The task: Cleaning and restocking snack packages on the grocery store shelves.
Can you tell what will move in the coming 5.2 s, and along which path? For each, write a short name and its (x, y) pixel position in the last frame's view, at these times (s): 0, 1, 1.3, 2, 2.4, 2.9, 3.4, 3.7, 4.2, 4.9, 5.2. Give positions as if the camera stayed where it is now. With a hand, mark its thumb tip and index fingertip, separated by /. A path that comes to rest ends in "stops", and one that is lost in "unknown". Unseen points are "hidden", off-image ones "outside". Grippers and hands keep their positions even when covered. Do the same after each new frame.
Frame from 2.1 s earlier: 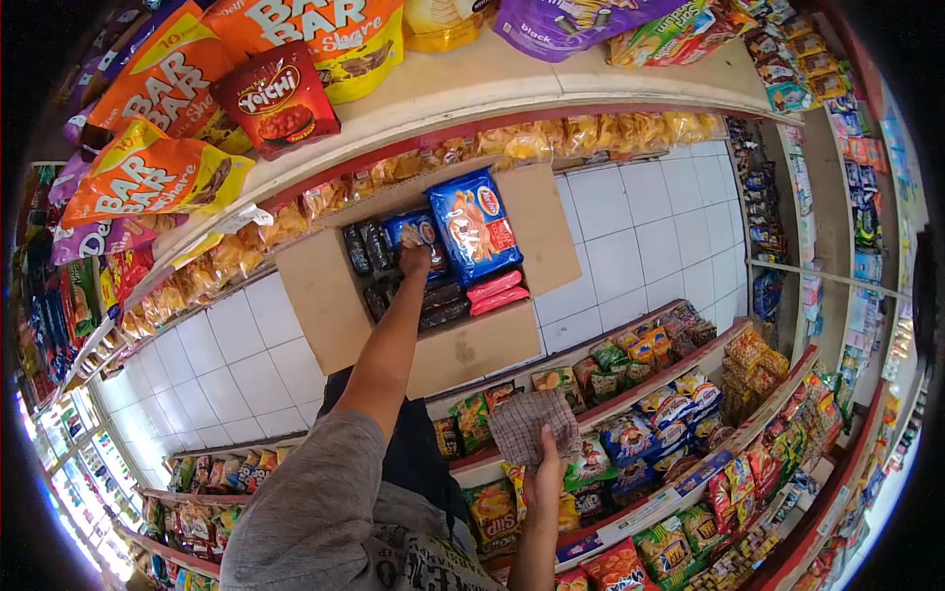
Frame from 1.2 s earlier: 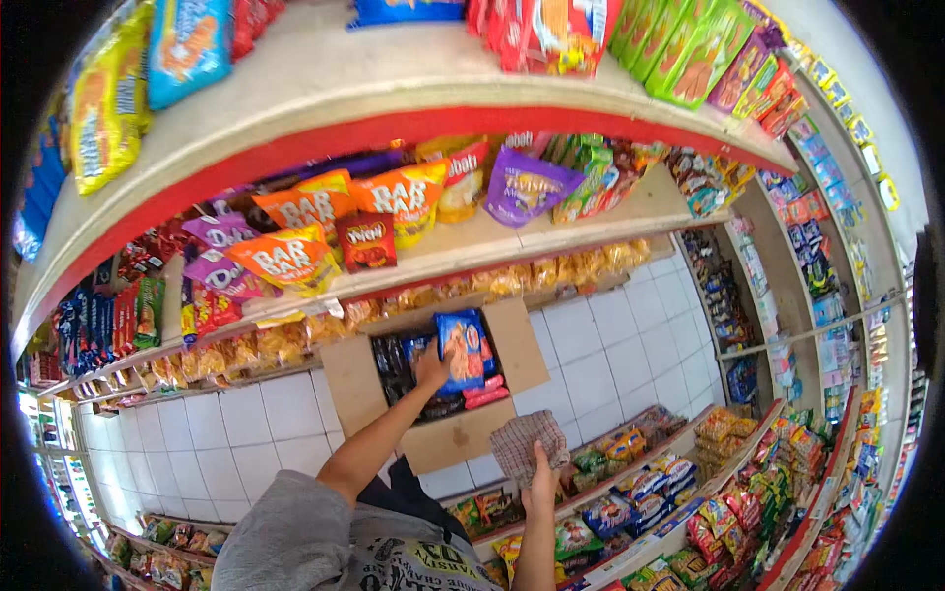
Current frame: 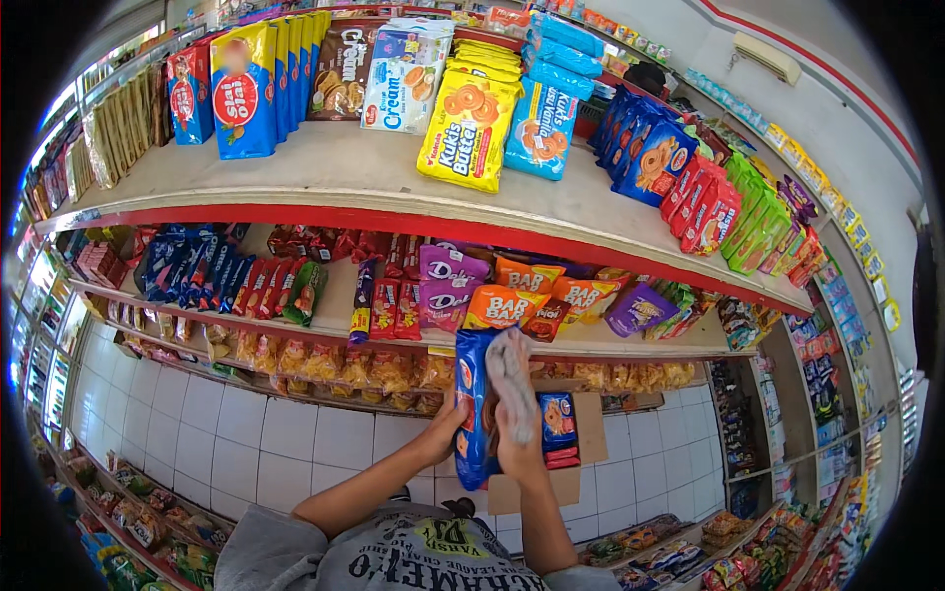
grey checked cloth: (511, 381) (391, 481) (397, 416) (433, 402) (471, 405) (539, 412) (603, 414) (578, 462) (567, 475) (518, 458) (598, 416)
blue butter cookie package: (474, 409) (345, 407) (384, 441) (410, 431) (438, 419) (486, 444) (516, 418) (498, 406) (503, 398) (459, 356) (451, 367)
left hand: (461, 389)/(475, 370) (347, 430)/(370, 404) (363, 442)/(373, 412) (386, 423)/(405, 396) (409, 410)/(440, 396) (465, 415)/(491, 412) (467, 389)/(511, 382) (460, 402)/(487, 392) (461, 375)/(503, 360) (414, 366)/(442, 330) (436, 396)/(413, 345)
right hand: (490, 408)/(487, 368) (399, 484)/(372, 452) (403, 438)/(380, 417) (420, 431)/(400, 394) (458, 424)/(443, 393) (513, 430)/(523, 388) (608, 437)/(593, 421) (569, 476)/(574, 452) (573, 486)/(565, 465) (507, 481)/(521, 457) (606, 435)/(619, 417)

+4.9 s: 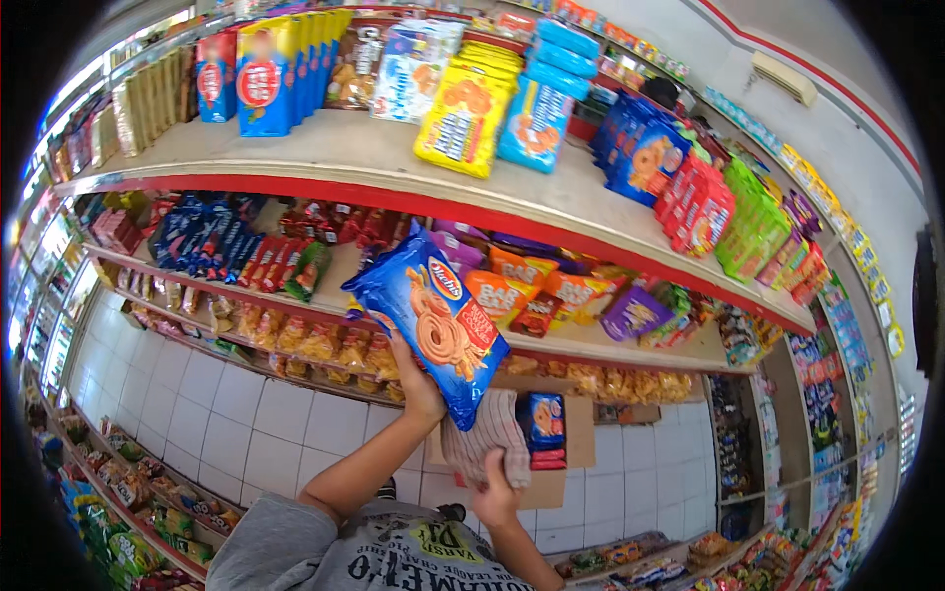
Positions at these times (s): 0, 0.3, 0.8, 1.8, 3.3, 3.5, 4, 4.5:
grey checked cloth: (487, 439) (571, 403) (491, 344) (538, 387) (525, 440) (558, 397) (576, 404) (573, 396)
blue butter cookie package: (433, 325) (425, 336) (474, 397) (501, 384) (498, 358) (511, 378) (534, 404) (522, 413)
left hand: (389, 331)/(421, 303) (406, 360)/(393, 316) (468, 437)/(457, 359) (476, 386)/(498, 362) (511, 380)/(480, 318) (529, 404)/(498, 332) (536, 399)/(528, 336) (525, 409)/(534, 391)
right hand: (475, 461)/(490, 438) (578, 421)/(594, 407) (493, 392)/(483, 335) (522, 400)/(524, 360) (510, 451)/(541, 396) (543, 407)/(573, 360) (556, 413)/(566, 397) (561, 409)/(549, 397)

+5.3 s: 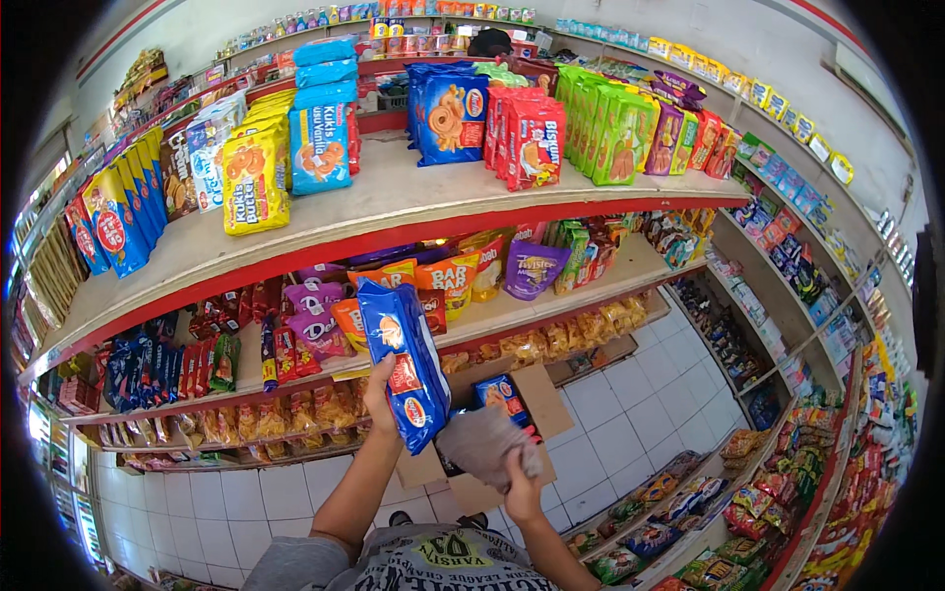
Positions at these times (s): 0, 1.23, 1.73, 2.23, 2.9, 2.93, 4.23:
grey checked cloth: (484, 445) (504, 424) (525, 431) (528, 438) (522, 436) (522, 437) (502, 511)
blue butter cookie package: (405, 363) (448, 146) (453, 127) (460, 124) (459, 123) (460, 124) hidden
left hand: (392, 357)/(409, 337) (442, 167)/(415, 126) (447, 137)/(424, 106) (457, 140)/(421, 104) (467, 151)/(423, 116) (466, 151)/(420, 117) (490, 409)/(486, 417)
right hand: (501, 454)/(494, 430) (538, 430)/(528, 412) (554, 435)/(546, 418) (557, 441)/(549, 424) (555, 438)/(545, 422) (554, 438)/(545, 423) (520, 513)/(519, 511)

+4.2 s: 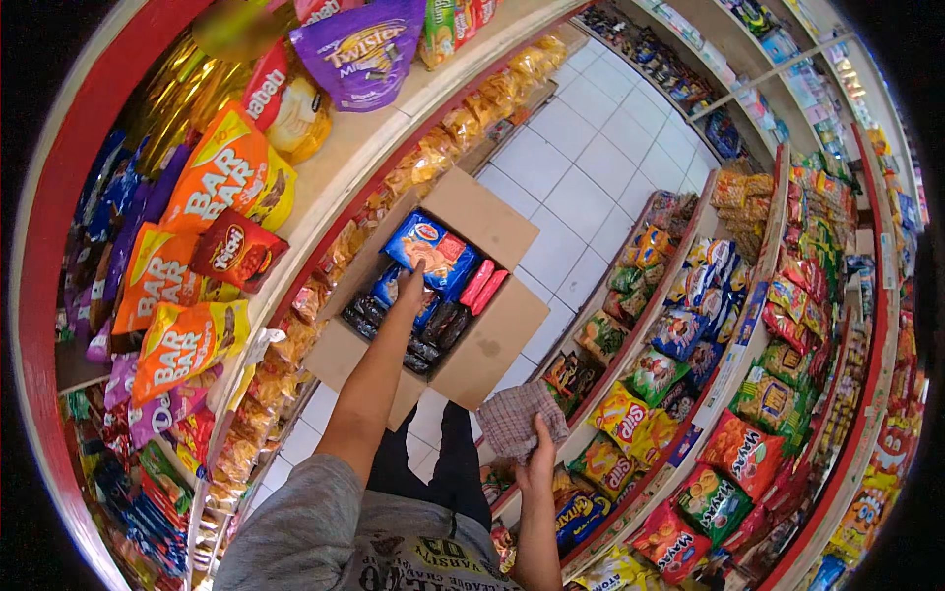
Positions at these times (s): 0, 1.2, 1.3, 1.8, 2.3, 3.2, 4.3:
grey checked cloth: (518, 418) (575, 406) (585, 416) (630, 430) (569, 506) (492, 534) (549, 557)
blue butter cookie package: (431, 251) (496, 376) (507, 379) (514, 385) (484, 447) (499, 409) (544, 385)
left hand: (426, 258)/(427, 267) (460, 387)/(485, 356) (461, 388)/(498, 361) (455, 375)/(522, 357) (467, 454)/(524, 407) (438, 459)/(519, 396) (502, 433)/(580, 391)
right hand: (541, 415)/(536, 402) (558, 418)/(560, 387) (570, 425)/(574, 388) (626, 451)/(633, 420) (512, 517)/(571, 472) (460, 532)/(495, 517) (533, 570)/(533, 549)

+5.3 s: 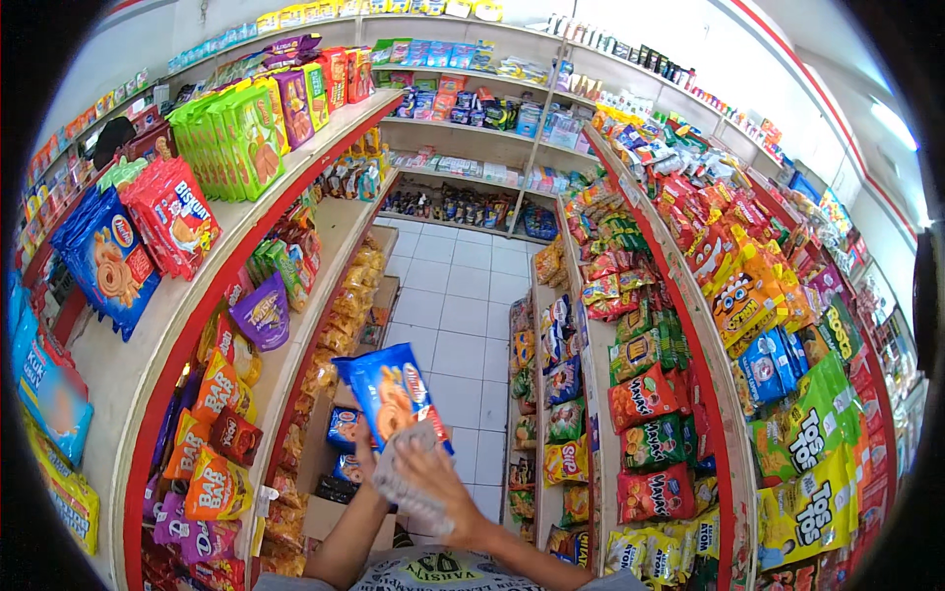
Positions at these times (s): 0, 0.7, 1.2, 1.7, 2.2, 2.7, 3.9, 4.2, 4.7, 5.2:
grey checked cloth: (411, 477) (413, 451) (473, 476) (480, 483) (459, 474) (470, 466) (453, 410) (461, 396) (400, 463) (400, 479)
blue butter cookie package: (394, 405) (404, 459) (373, 423) (418, 448) (402, 431) (408, 432) (422, 440) (426, 448) (356, 399) (348, 404)
left hand: (352, 426)/(409, 407) (375, 443)/(410, 432) (337, 406)/(390, 393) (367, 419)/(394, 409) (388, 425)/(388, 411) (393, 424)/(396, 405) (425, 473)/(419, 420) (424, 487)/(423, 422) (330, 422)/(361, 387) (322, 432)/(352, 390)
right hand: (420, 497)/(394, 466) (403, 473)/(394, 435) (474, 494)/(463, 473) (476, 490)/(473, 465) (453, 488)/(447, 469) (466, 481)/(461, 468) (461, 428)/(434, 402) (467, 406)/(438, 391) (406, 480)/(389, 443) (401, 499)/(386, 458)

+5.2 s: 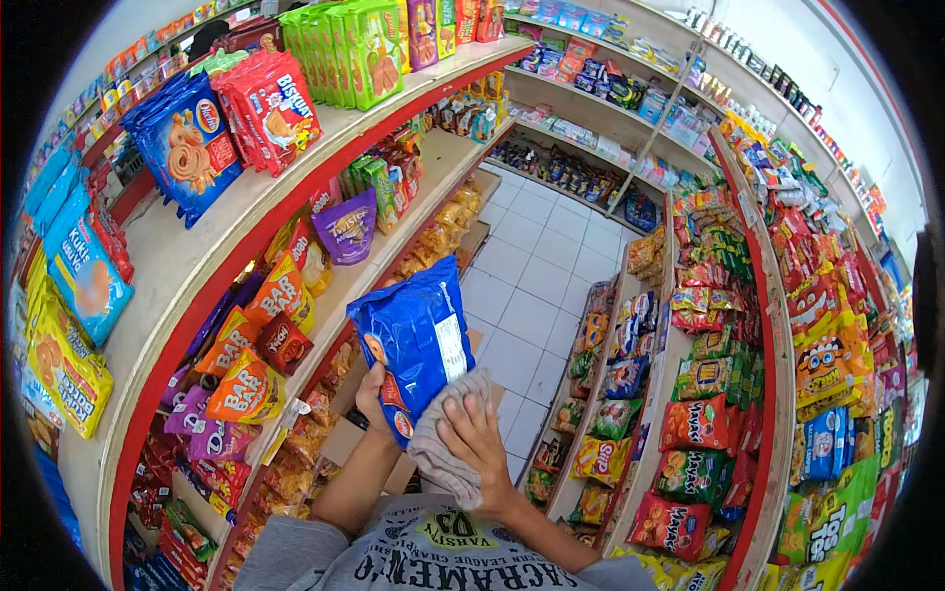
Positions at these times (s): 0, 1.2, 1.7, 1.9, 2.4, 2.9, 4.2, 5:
grey checked cloth: (447, 439) (456, 435) (407, 419) (422, 390) (381, 320) (401, 352) (459, 381) (476, 477)
blue butter cookie package: (416, 344) (340, 341) (267, 378) (291, 366) (252, 260) (193, 158) (199, 156) hidden
left hand: (378, 368)/(424, 329) (354, 365)/(318, 317) (319, 391)/(226, 366) (349, 391)/(231, 380) (246, 284)/(224, 262) (191, 162)/(157, 168) (320, 270)/(241, 257) (408, 367)/(403, 378)
right hand: (441, 460)/(441, 413) (495, 415)/(472, 398) (434, 402)/(408, 389) (422, 384)/(403, 365) (406, 300)/(387, 287) (425, 335)/(407, 320) (479, 369)/(465, 359) (500, 468)/(498, 467)

